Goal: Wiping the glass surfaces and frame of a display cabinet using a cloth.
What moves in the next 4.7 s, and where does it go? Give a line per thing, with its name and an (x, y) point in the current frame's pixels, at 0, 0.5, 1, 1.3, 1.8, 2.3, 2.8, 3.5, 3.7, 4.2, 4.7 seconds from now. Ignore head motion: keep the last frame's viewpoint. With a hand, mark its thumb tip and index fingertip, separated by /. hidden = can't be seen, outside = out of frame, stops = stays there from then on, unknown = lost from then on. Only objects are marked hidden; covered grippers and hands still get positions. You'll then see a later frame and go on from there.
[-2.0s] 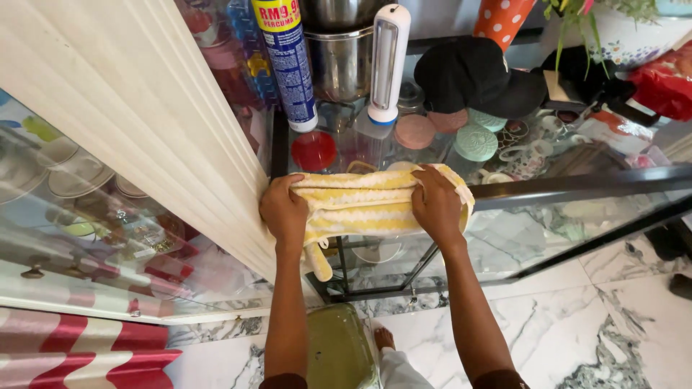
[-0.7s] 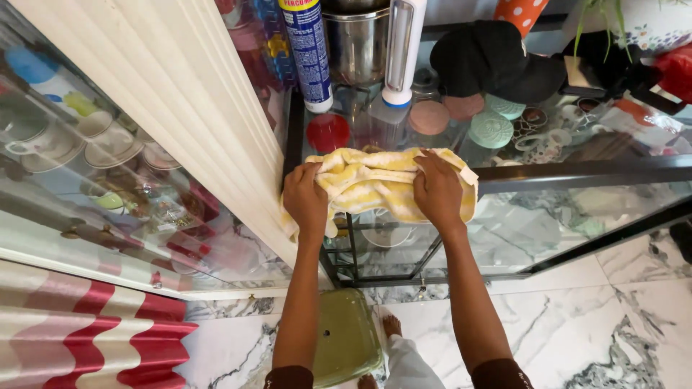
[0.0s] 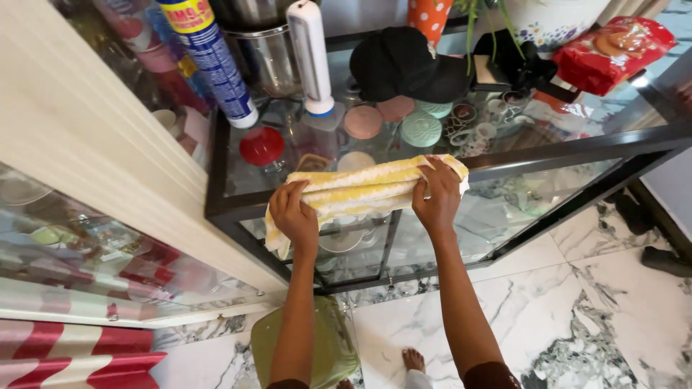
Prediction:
yellow and white striped cloth: (364, 189) (446, 180) (462, 174) (468, 173) (521, 162) (575, 159) (608, 155) (669, 140) (671, 144) (653, 152) (584, 165)
left hand: (299, 201)/(305, 182) (381, 190)/(388, 172) (395, 186)/(402, 170) (401, 183)/(410, 167) (447, 171)/(454, 153) (501, 171)/(509, 157) (539, 167)/(549, 151) (605, 149)/(614, 136) (609, 153)/(617, 142) (583, 169)/(592, 153) (521, 182)/(530, 164)
right hand: (424, 180)/(421, 166) (510, 169)/(509, 156) (521, 163)/(521, 150) (527, 160)/(525, 147) (577, 144)/(576, 133) (631, 145)/(631, 134) (666, 141)/(666, 130) outside outside outside (631, 155)/(634, 142)

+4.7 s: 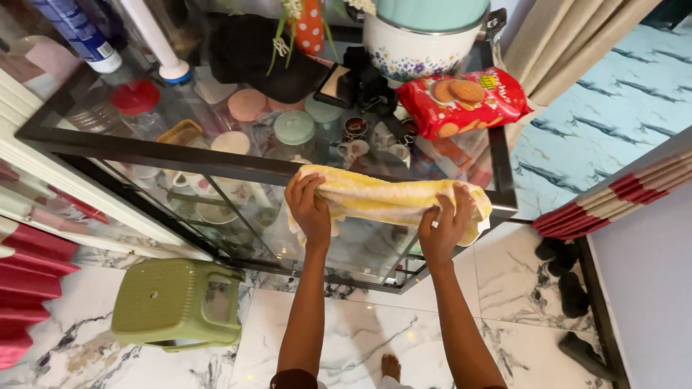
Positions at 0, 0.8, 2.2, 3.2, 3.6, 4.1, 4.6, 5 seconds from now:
yellow and white striped cloth: (381, 200) (341, 208) (347, 208) (258, 204) (269, 205) (308, 210) (325, 210) (293, 200)
left hand: (313, 196)/(321, 180) (288, 195)/(277, 198) (280, 192)/(278, 195) (204, 195)/(201, 191) (214, 188)/(204, 193) (255, 192)/(250, 197) (269, 192)/(269, 192) (234, 179)/(232, 183)
right hand: (438, 207)/(439, 194) (399, 214)/(402, 206) (405, 221)/(414, 221) (310, 209)/(327, 203) (315, 205)/(328, 209) (363, 211)/(371, 218) (381, 213)/(391, 219) (350, 202)/(360, 208)

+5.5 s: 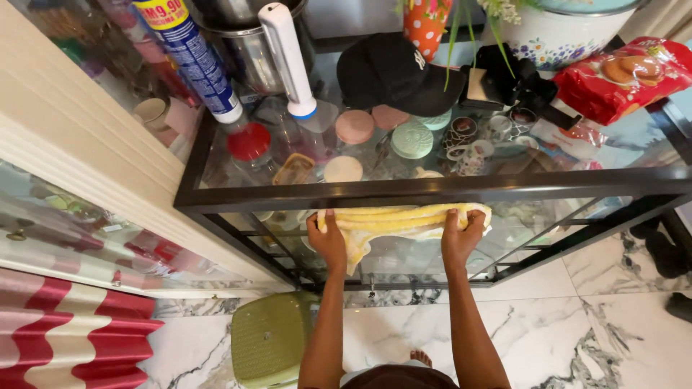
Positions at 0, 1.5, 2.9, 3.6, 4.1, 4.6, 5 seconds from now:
yellow and white striped cloth: (393, 220) (357, 222) (316, 222) (307, 227) (371, 224) (374, 224) (346, 223)
left hand: (329, 210)/(324, 214) (293, 216)/(289, 221) (252, 214)/(248, 217) (244, 216)/(241, 220) (306, 215)/(302, 219) (306, 217)/(303, 222) (286, 213)/(284, 216)
right hand: (454, 209)/(463, 214) (415, 211)/(425, 216) (374, 210)/(384, 214) (365, 216)/(374, 220) (428, 211)/(438, 215) (431, 212)/(443, 216) (405, 214)/(414, 218)

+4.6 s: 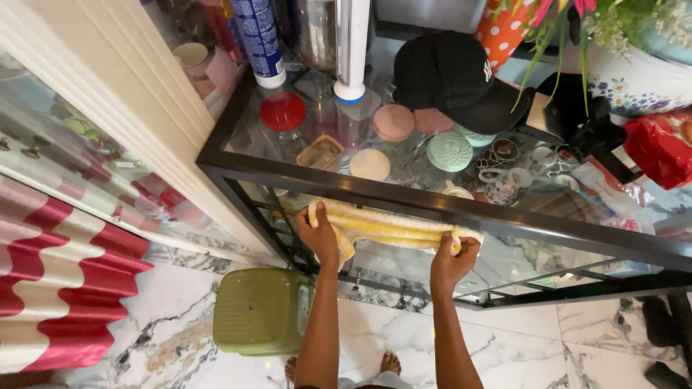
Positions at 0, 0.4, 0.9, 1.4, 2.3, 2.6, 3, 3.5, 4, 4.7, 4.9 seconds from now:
yellow and white striped cloth: (387, 229) (358, 220) (337, 215) (336, 226) (347, 236) (363, 228) (379, 235) (383, 242) (390, 238) (412, 240) (413, 251)
left hand: (320, 204)/(314, 208) (300, 194)/(296, 197) (282, 189)/(278, 190) (284, 199)/(281, 201) (294, 208)/(290, 211) (304, 199)/(298, 201) (313, 205)/(309, 207) (323, 212)/(320, 215) (330, 211)/(324, 211) (343, 209)/(337, 211) (348, 221)/(343, 223)
right hand: (449, 233)/(459, 240) (421, 228)/(428, 234) (401, 222)/(406, 229) (395, 229)/(402, 237) (407, 238)/(414, 245) (431, 233)/(439, 242) (446, 244)/(454, 251) (448, 247)/(460, 250) (464, 245)/(477, 250) (493, 248)/(509, 252) (486, 258)/(500, 262)

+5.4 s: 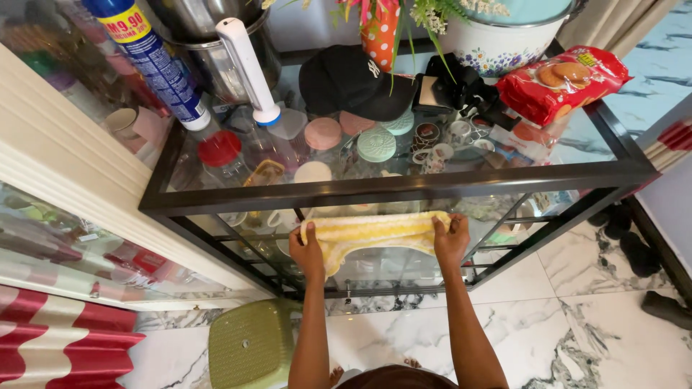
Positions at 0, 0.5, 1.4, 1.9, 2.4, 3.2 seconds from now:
yellow and white striped cloth: (374, 232) (396, 229) (428, 223) (441, 209) (430, 208) (423, 218)
left hand: (310, 224)/(306, 229) (335, 221)/(328, 226) (367, 213)/(362, 218) (375, 200)/(368, 204) (367, 201)/(361, 204) (362, 207)/(358, 212)
right hand: (435, 218)/(448, 218) (457, 214)/(469, 215) (488, 208)/(499, 208) (510, 190)/(523, 192) (494, 193)/(508, 194) (486, 204)/(498, 203)

